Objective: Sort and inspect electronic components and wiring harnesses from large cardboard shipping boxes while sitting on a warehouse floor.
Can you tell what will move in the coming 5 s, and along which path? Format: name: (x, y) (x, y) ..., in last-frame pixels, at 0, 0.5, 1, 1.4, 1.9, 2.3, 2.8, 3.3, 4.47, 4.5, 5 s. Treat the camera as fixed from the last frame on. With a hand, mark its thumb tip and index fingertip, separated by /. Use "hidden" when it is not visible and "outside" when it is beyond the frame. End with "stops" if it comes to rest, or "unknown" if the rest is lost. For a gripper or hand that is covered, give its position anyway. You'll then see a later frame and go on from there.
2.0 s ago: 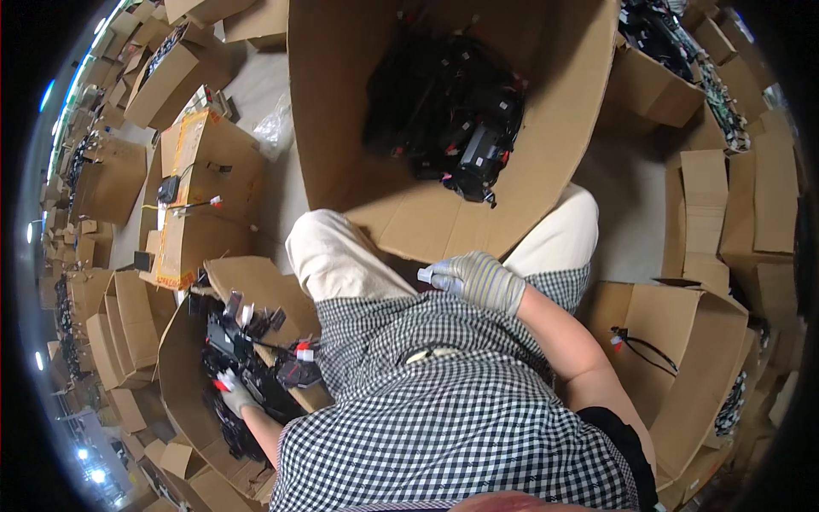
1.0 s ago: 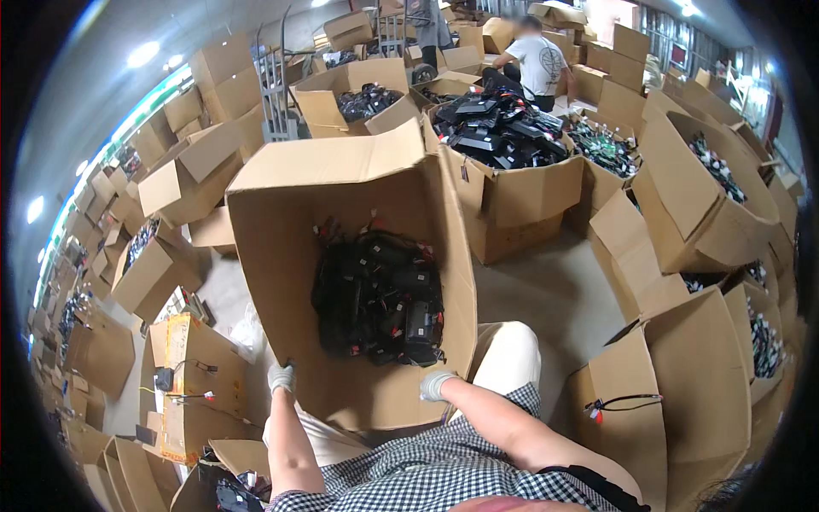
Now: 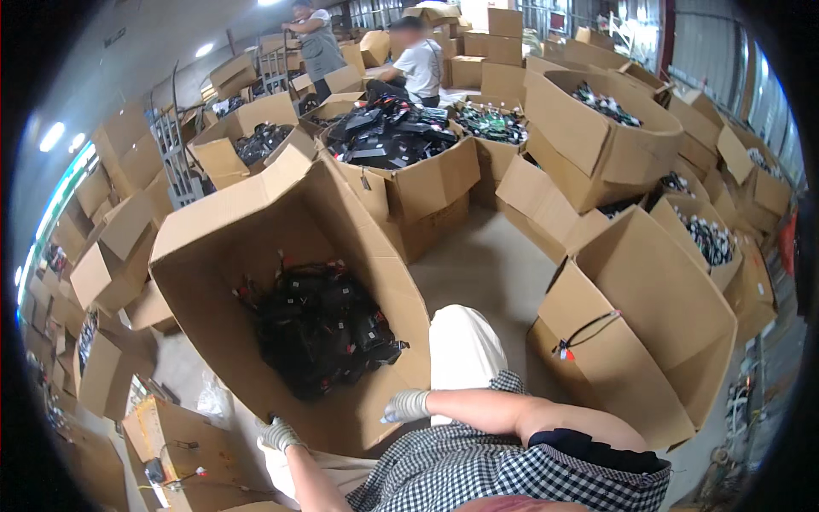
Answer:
large open cardboard box: (301, 301) (285, 313) (283, 312) (286, 308) (286, 305) (283, 310) (282, 308) (287, 306) (282, 301) stops
left hand: (272, 413)/(261, 411) (276, 427)/(263, 424) (261, 423)/(247, 423) (259, 418)/(245, 417) (258, 417)/(245, 417) (257, 423)/(244, 417) (253, 420)/(239, 415) (260, 422)/(246, 420) (253, 423)/(240, 418) (252, 423)/(239, 418) (260, 421)/(248, 416)
right hand: (386, 423)/(390, 417) (390, 434)/(394, 429) (389, 435)/(392, 426) (388, 438)/(389, 429) (389, 435)/(388, 426) (386, 435)/(388, 428) (383, 434)/(387, 427) (385, 439)/(387, 432) stops

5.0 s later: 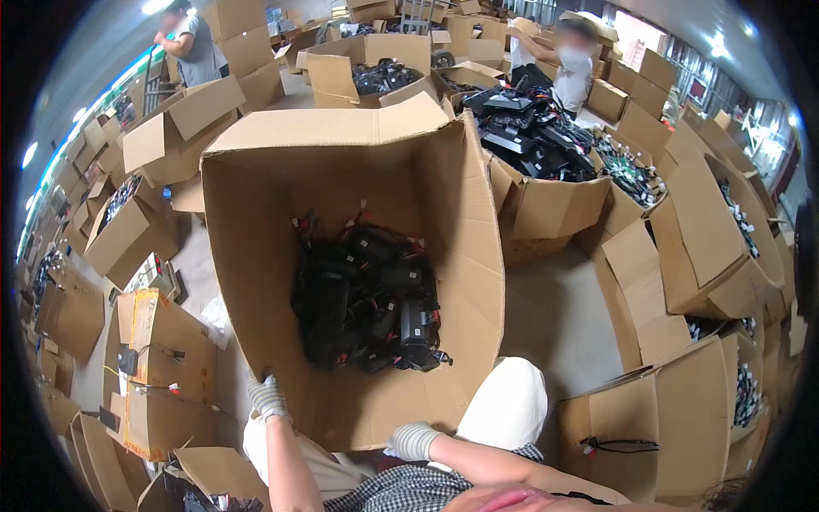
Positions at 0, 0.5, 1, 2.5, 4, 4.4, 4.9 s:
large open cardboard box: (356, 275) (346, 289) (352, 302) (363, 258) (355, 380) stops
white test plug with wires: (389, 452) (390, 464) (387, 437) hidden (406, 431) (400, 450) (399, 464)
black display unit with cable: hidden hidden hidden (372, 369) (386, 391) (383, 393) (390, 394)
left hand: (266, 373)/(256, 362) (267, 386)/(243, 376) (321, 314)/(302, 297) (371, 384)/(361, 372) (370, 450)/(371, 437) (392, 459)/(391, 447) (394, 473)/(395, 463)
right hand: (386, 452)/(397, 448) (387, 467)/(396, 465) (393, 435)/(404, 440) (393, 426)/(394, 425) (410, 434)/(407, 444) (399, 454)/(407, 461) (402, 463)/(407, 476)

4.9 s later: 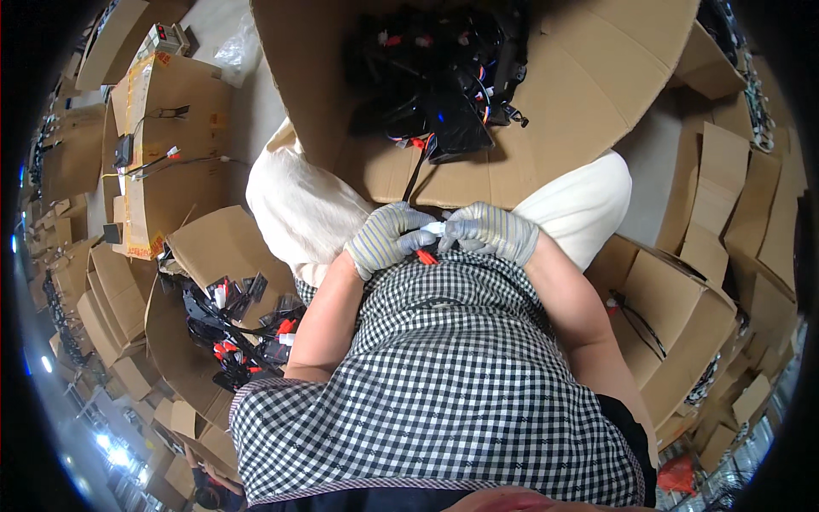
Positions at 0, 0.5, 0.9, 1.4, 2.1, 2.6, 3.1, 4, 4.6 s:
white test plug with wires: (443, 229) (456, 237) (535, 86) (520, 109) (424, 208) (452, 133) (464, 190) (446, 257) (490, 131)
black display unit with cable: (457, 132) (461, 135) (504, 139) (449, 144) (429, 138) (379, 130) (413, 154) (421, 160) (434, 163)
slim black display unit with cable: hidden hidden hidden (583, 110) (498, 188) (522, 105) (472, 164) (475, 165) (487, 166)
left hand: (434, 239)/(435, 225) (445, 247)/(448, 233) (425, 298)/(452, 281) (404, 180)/(422, 171) (366, 145)/(375, 128) (322, 164)/(326, 138) (411, 208)/(416, 190) (434, 266)/(425, 254) (449, 252)/(451, 237)
right hand: (448, 229)/(446, 246) (462, 234)/(460, 253) (524, 83)/(532, 94) (534, 122)/(517, 117) (435, 213)/(424, 207) (446, 141)/(460, 144) (473, 203)/(454, 209) (450, 258)/(450, 267) (491, 123)/(501, 120)

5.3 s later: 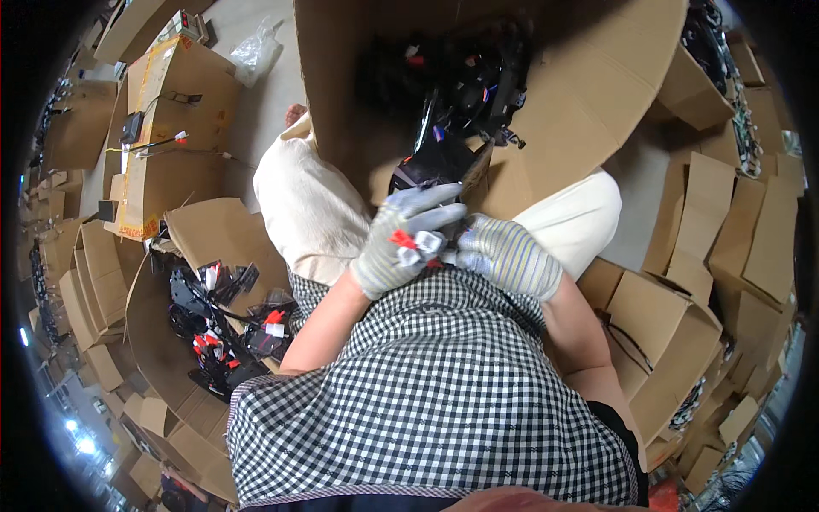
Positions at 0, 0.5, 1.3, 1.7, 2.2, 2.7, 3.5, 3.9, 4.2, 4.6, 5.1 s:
white test plug with wires: (501, 190) (518, 238) (486, 248) (489, 243) (519, 193) (492, 200) (441, 221) (462, 172) (441, 150) (443, 145) (457, 120)
slim black display unit with cable: (473, 170) (496, 172) (502, 180) (501, 185) (384, 219) (346, 277) (229, 299) (200, 323) hidden hidden hidden
black display unit with cable: (435, 163) (407, 156) (399, 154) (410, 155) (347, 136) (274, 215) (203, 273) (184, 288) hidden hidden hidden
wide black display unit with cable: hidden hidden hidden hidden hidden (388, 161) (388, 161) (388, 161) (388, 161) (387, 167) (438, 124)
left hand: (448, 242)/(458, 214) (461, 243)/(466, 229) (466, 252)/(477, 238) (490, 262)/(486, 255) (294, 249)/(317, 208) (165, 496)/(165, 492) (192, 327)/(189, 322) (157, 310)/(142, 294) (315, 136)/(316, 107) (405, 122)/(397, 113) (428, 88)/(420, 59)
right hand: (466, 264)/(454, 257) (523, 241)/(509, 257) (503, 243)/(492, 262) (500, 228)/(502, 253) (535, 194)/(515, 205) (470, 199)/(461, 216) (448, 225)/(443, 235) (474, 175)/(464, 190) (438, 154)/(441, 165) (438, 140)/(439, 152) (459, 122)/(451, 136)

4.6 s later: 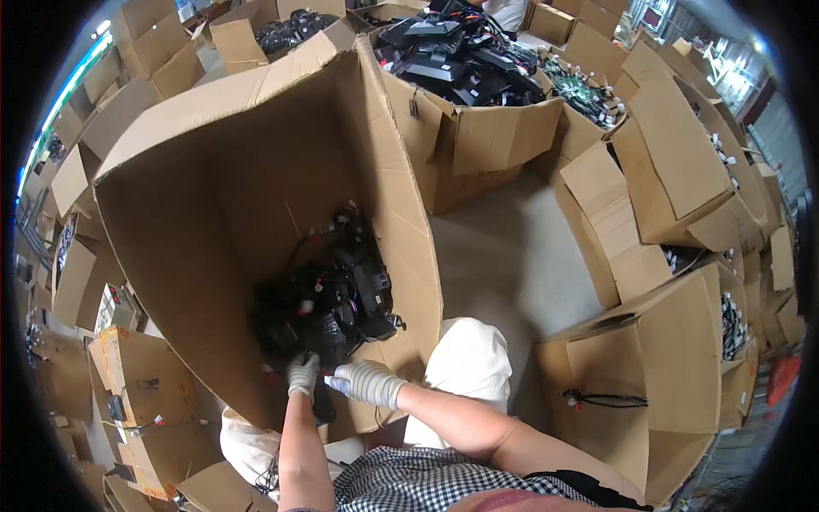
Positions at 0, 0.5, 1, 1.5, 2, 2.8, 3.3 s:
white test plug with wires: (331, 381) (322, 366) (341, 408) (353, 430) (387, 488) (363, 467) (344, 431)
wide black display unit with cable: (320, 399) (295, 401) (319, 382) (331, 394) (326, 396) (247, 405) hidden
left hand: (308, 358)/(299, 353) (266, 386)/(250, 362) (336, 425)/(334, 414) (344, 439)/(337, 428) (362, 488)/(367, 474) (243, 448)/(238, 438) (220, 503)/(202, 481)
right hand: (323, 384)/(334, 386) (322, 368)/(328, 377) (359, 417)/(353, 416) (367, 430)/(371, 434) (389, 486)/(397, 484) (360, 471)/(375, 466) (345, 436)/(368, 431)

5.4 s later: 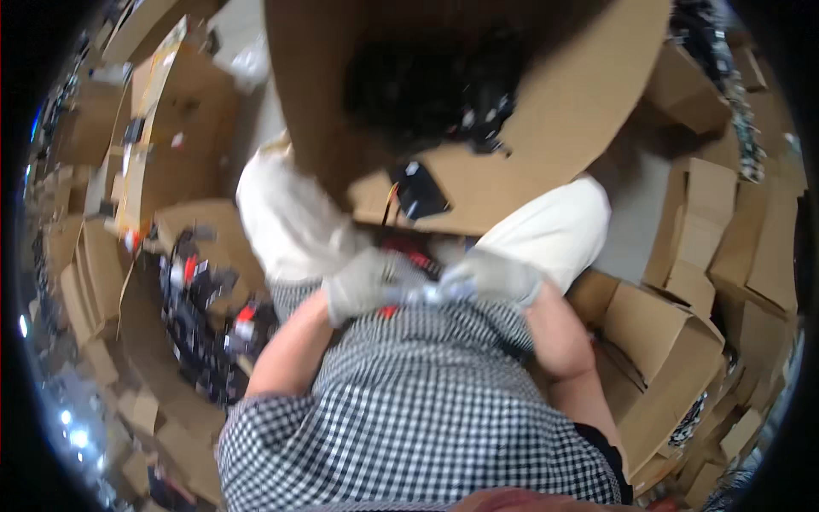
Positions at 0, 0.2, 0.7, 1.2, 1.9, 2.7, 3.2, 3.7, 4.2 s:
white test plug with wires: (436, 293) (406, 317) (421, 297) (413, 282) (406, 276) (397, 265) (398, 263) (457, 196) (406, 187)
black display panel with cable: (418, 189) (414, 198) (397, 161) (224, 175) (183, 319) hidden hidden hidden hidden
black display with red-white connectors: hidden hidden hidden hidden (409, 120) (431, 146) (379, 171) (374, 145) (368, 158)
left hand: (419, 298)/(423, 286) (397, 287)/(405, 270) (380, 173)/(377, 164) (213, 224)/(225, 202) (401, 142)/(401, 124) (420, 140)/(430, 146) (363, 184)/(362, 167) (349, 141)/(348, 111) (366, 200)/(370, 180)
right hand: (448, 300)/(440, 295) (418, 322)/(422, 318) (429, 302)/(423, 299) (428, 283)/(428, 289) (409, 278)/(414, 284) (401, 264)/(410, 275) (397, 264)/(406, 269) (473, 201)/(455, 203) (421, 182)/(411, 205)

